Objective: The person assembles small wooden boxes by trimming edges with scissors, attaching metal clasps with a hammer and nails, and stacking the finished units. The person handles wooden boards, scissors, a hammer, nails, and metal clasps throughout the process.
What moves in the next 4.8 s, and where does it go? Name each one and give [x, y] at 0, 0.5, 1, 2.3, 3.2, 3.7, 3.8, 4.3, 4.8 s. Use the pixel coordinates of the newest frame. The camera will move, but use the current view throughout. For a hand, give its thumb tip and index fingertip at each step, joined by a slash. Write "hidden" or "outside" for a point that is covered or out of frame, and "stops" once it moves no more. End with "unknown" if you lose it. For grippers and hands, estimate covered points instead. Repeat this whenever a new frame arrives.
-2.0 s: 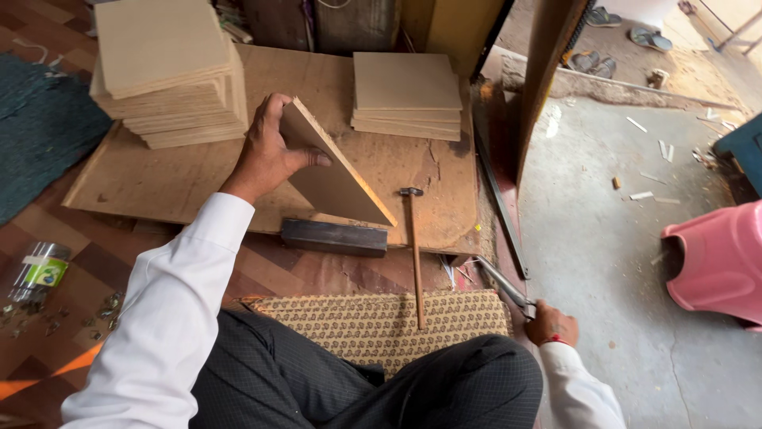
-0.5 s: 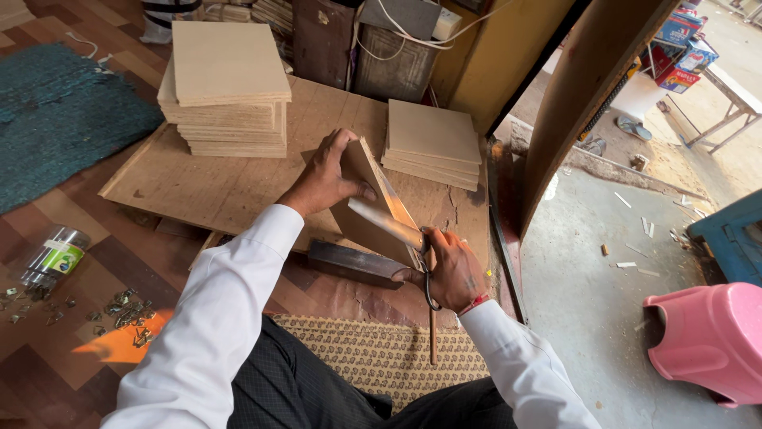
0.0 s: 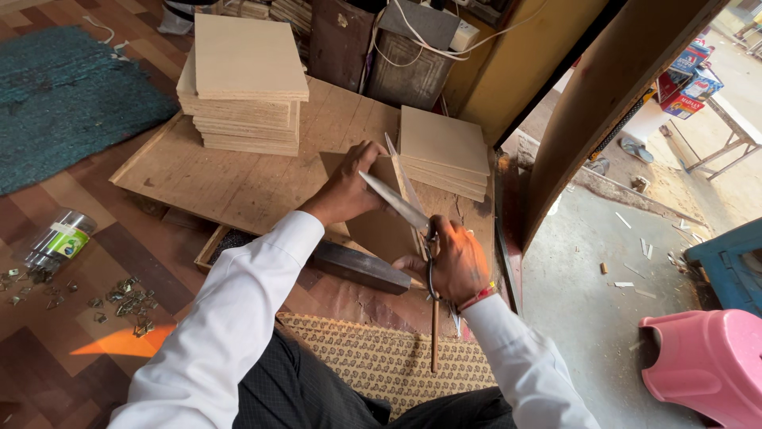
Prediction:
tan wooden board: [381, 218] [391, 227] [403, 253] [445, 287] [412, 225] [375, 219] [374, 215] [368, 196] [362, 195]
large metal scissors: [420, 224] [428, 220] [496, 230] [519, 307] [502, 271] [410, 243] [397, 242] [434, 295] [423, 286]
left hand: [392, 209]/[382, 152] [406, 222]/[395, 157] [413, 248]/[409, 194] [407, 231]/[422, 240] [364, 272]/[367, 269] [376, 223]/[361, 205] unknown
right hand: [397, 267]/[434, 234] [407, 261]/[445, 239] [444, 266]/[456, 244] [493, 294]/[487, 290] [471, 282]/[468, 268] [396, 254]/[413, 238] [385, 247]/[400, 233] [430, 289]/[453, 268] [409, 307]/[436, 287]

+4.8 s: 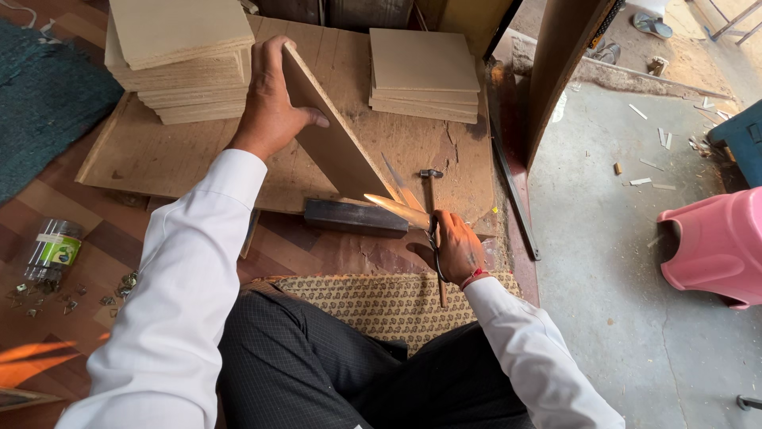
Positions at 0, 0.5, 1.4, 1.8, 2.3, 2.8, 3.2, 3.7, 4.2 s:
tan wooden board: [333, 137] [335, 138] [348, 138] [354, 140] [356, 145] [353, 154] [354, 153] [348, 143] [283, 148]
large metal scissors: [420, 222] [416, 224] [388, 181] [389, 175] [392, 157] [386, 145] [419, 153] [530, 267] [513, 275]
left hand: [328, 123]/[294, 43] [327, 121]/[296, 39] [341, 127]/[320, 46] [340, 123]/[316, 39] [359, 133]/[334, 48] [360, 139]/[334, 56] [364, 140]/[344, 58] [346, 124]/[313, 35] [233, 92]/[222, 73]
right hand: [409, 246]/[434, 221] [408, 239]/[430, 233] [375, 216]/[405, 187] [376, 213]/[408, 184] [364, 198]/[405, 170] [361, 189]/[403, 163] [394, 190]/[431, 177] [531, 287]/[540, 284] [519, 289]/[520, 274]

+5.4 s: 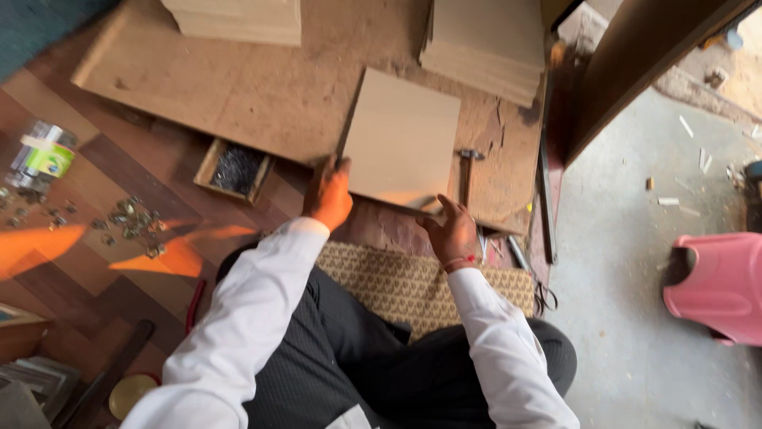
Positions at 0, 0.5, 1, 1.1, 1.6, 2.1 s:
tan wooden board: [401, 138] [397, 130] [399, 124] stops
left hand: [346, 188]/[345, 157] [339, 176]/[342, 173] [341, 166]/[344, 161] [345, 166]/[346, 158] [351, 161]/[347, 153] [306, 163]/[295, 142]
right hand: [423, 216]/[439, 196] [426, 209]/[430, 192] [430, 199]/[433, 181] [430, 199]/[436, 180] [427, 201]/[433, 186] [432, 197]/[443, 180]

